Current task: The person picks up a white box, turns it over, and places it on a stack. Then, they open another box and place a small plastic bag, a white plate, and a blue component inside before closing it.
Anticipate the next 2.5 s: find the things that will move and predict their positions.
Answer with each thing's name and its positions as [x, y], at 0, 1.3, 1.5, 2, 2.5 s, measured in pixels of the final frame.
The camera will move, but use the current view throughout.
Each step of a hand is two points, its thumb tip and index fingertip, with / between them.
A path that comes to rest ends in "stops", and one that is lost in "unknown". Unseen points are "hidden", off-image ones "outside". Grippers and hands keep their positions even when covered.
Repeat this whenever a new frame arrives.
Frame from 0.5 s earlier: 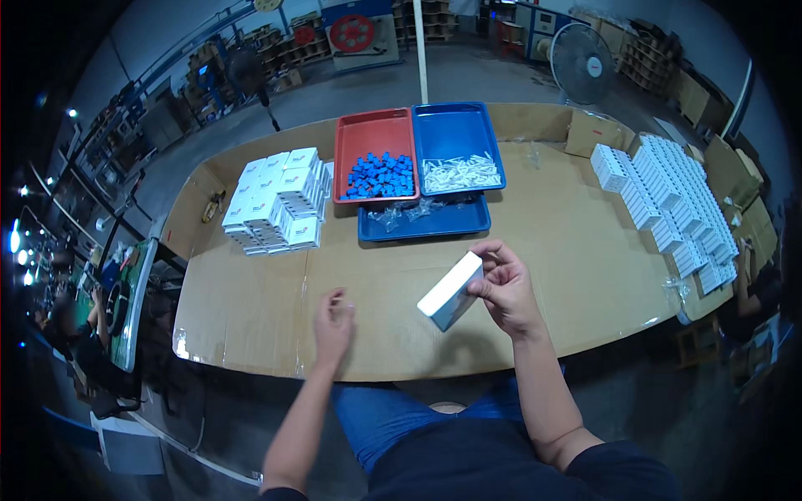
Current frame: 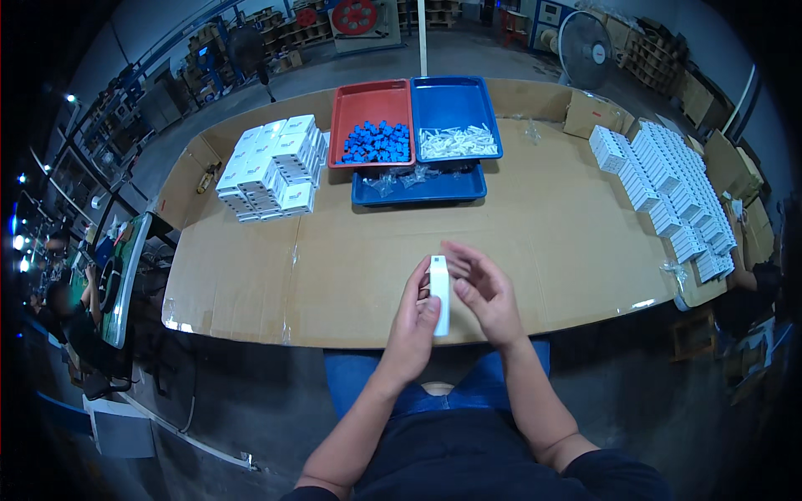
small white cardboard box: [439, 294] [446, 319] [444, 319] [439, 307] [436, 312]
left hand: [437, 297]/[435, 266] [430, 322]/[456, 315] [427, 321]/[453, 314] [425, 307]/[450, 301] [423, 311]/[444, 308]
right hand: [448, 290]/[448, 249] [446, 360]/[440, 304] [445, 357]/[436, 304] [440, 343]/[432, 287] [440, 340]/[427, 297]

